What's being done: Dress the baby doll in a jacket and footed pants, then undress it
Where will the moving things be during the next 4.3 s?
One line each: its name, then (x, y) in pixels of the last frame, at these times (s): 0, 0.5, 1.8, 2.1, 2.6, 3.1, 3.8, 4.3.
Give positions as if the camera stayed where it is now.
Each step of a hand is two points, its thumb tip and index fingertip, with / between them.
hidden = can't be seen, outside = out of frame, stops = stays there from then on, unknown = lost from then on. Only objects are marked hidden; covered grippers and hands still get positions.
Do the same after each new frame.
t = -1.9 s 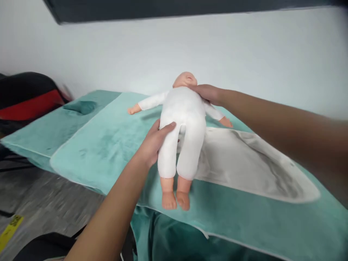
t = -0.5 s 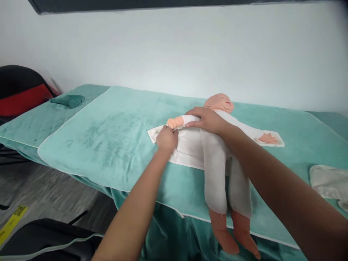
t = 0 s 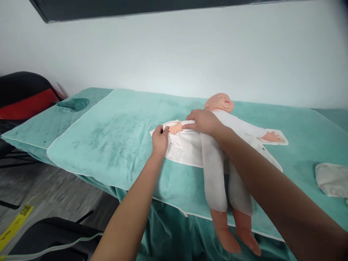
baby doll: (225, 145) (226, 143) (223, 141) (221, 138) (220, 140) (215, 142) (217, 145) (206, 143)
white patterned baby jacket: (191, 147) (193, 145) (196, 137) (195, 137) (207, 124) (207, 123) (211, 130) (231, 144)
left hand: (167, 128)/(168, 131) (183, 140)/(185, 136) (189, 133)/(190, 133) (194, 115)/(197, 119) (244, 136)/(248, 140) (219, 127)/(213, 116) (241, 134)/(240, 125) (239, 123)/(243, 120)
right hand: (184, 126)/(187, 124) (188, 123)/(189, 122) (242, 123)/(241, 128) (237, 126)/(239, 122) (233, 127)/(233, 129) (229, 133)/(231, 131) (266, 129)/(265, 131) (246, 137)/(251, 140)

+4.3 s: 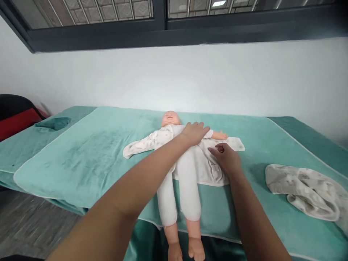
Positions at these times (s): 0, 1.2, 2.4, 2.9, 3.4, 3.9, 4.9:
baby doll: (177, 156) (176, 160) (170, 166) (175, 163) (177, 146) (178, 144) (168, 156)
white patterned baby jacket: (198, 156) (180, 148) (172, 150) (177, 151) (179, 136) stops
white patterned baby pants: (307, 190) (307, 190) (307, 190) (307, 190) (307, 190) (307, 190) (204, 235)
left hand: (202, 136)/(207, 134) (185, 134)/(193, 134) (162, 180)/(167, 177) (161, 164)/(162, 152) (162, 146)/(162, 139) (158, 147)/(159, 147) outside/(183, 227)
right hand: (211, 148)/(217, 150) (222, 171)/(206, 156) (179, 182)/(182, 185) (196, 155)/(196, 156) (194, 146)/(192, 140) (222, 184)/(219, 176) (194, 236)/(193, 215)

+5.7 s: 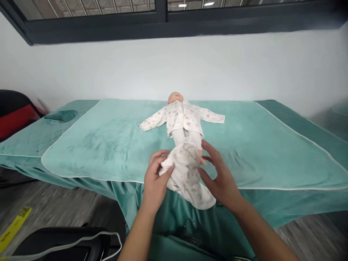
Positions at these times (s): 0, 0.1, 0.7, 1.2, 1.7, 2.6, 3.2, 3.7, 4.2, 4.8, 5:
white patterned baby pants: (188, 174) (190, 178) (179, 177) (182, 178) (184, 189) (196, 172) (197, 157) (193, 148) (195, 148) (191, 151) (191, 152)
left hand: (174, 164)/(173, 163) (181, 162)/(179, 162) (184, 173)/(182, 167) (185, 162)/(181, 160) (183, 163)/(183, 161) (206, 154)/(204, 155) (194, 134)/(197, 133) (197, 124)/(196, 123) (195, 125)/(195, 124) (191, 128)/(185, 131) (191, 128)/(188, 131)
right hand: (199, 170)/(200, 147) (192, 167)/(190, 146) (186, 146)/(188, 145) (181, 156)/(182, 159) (187, 191)/(183, 182) (208, 152)/(203, 153) (204, 136)/(201, 140) (207, 134)/(200, 135) (203, 126)/(200, 125) (205, 134)/(204, 127) (201, 131)/(196, 122)

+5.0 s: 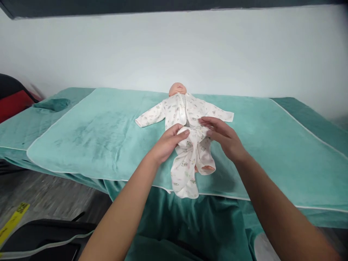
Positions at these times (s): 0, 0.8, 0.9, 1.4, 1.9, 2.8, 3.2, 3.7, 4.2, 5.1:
white patterned baby pants: (190, 156) (182, 156) (187, 155) (183, 157) (196, 164) (190, 170) (188, 164) (183, 155) (183, 153) (186, 170)
left hand: (193, 131)/(188, 134) (181, 126)/(186, 129) (189, 136)/(190, 136) (178, 131)/(183, 133) (188, 151)/(189, 147) (171, 164)/(175, 166) (169, 146)/(170, 142) (168, 136)/(168, 133) (172, 158)/(170, 133) (176, 185)/(176, 166)
right hand: (204, 134)/(200, 123) (185, 140)/(182, 137) (187, 132)/(187, 131) (186, 144)/(182, 138) (185, 146)/(185, 145) (184, 152)/(184, 153) (184, 156)/(178, 148) (180, 146)/(181, 146) (180, 140)/(181, 139) (195, 167)/(185, 159)

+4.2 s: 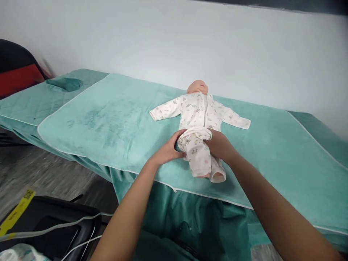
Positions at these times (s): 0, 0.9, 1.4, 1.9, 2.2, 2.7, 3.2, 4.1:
white patterned baby pants: (200, 152) (206, 169) (208, 179) (206, 186) (202, 185) (198, 172) (197, 171) (194, 156)
left hand: (188, 156)/(188, 130) (193, 184)/(194, 165) (200, 188)/(204, 173) (202, 192)/(208, 185) (197, 196)/(203, 177) (188, 170)/(190, 165) (190, 167)/(193, 154) (182, 134)/(179, 129)
right hand: (197, 139)/(197, 138) (215, 169)/(202, 159) unknown

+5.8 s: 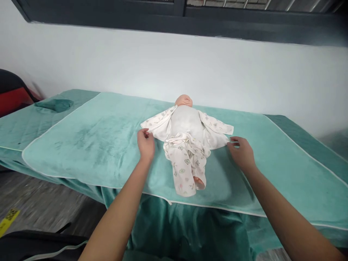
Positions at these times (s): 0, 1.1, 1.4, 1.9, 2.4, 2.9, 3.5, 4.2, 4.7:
white patterned baby pants: (186, 161) (188, 167) (188, 168) (189, 163) (187, 157) (186, 154) (189, 156) (189, 156) (186, 156)
left hand: (151, 134)/(150, 131) (179, 159)/(178, 154) (180, 161)/(181, 158) (179, 136)/(175, 140) (174, 116)/(172, 118) (173, 121)/(173, 123) (172, 125)/(169, 127) (169, 118)/(168, 122) (171, 119)/(168, 122)
right hand: (228, 143)/(229, 139) (202, 166)/(202, 165) (202, 165)/(206, 165) (210, 142)/(213, 142) (199, 120)/(197, 120) (197, 118)/(199, 124) (199, 127)/(201, 128) (195, 123)/(198, 121) (198, 122)/(198, 124)

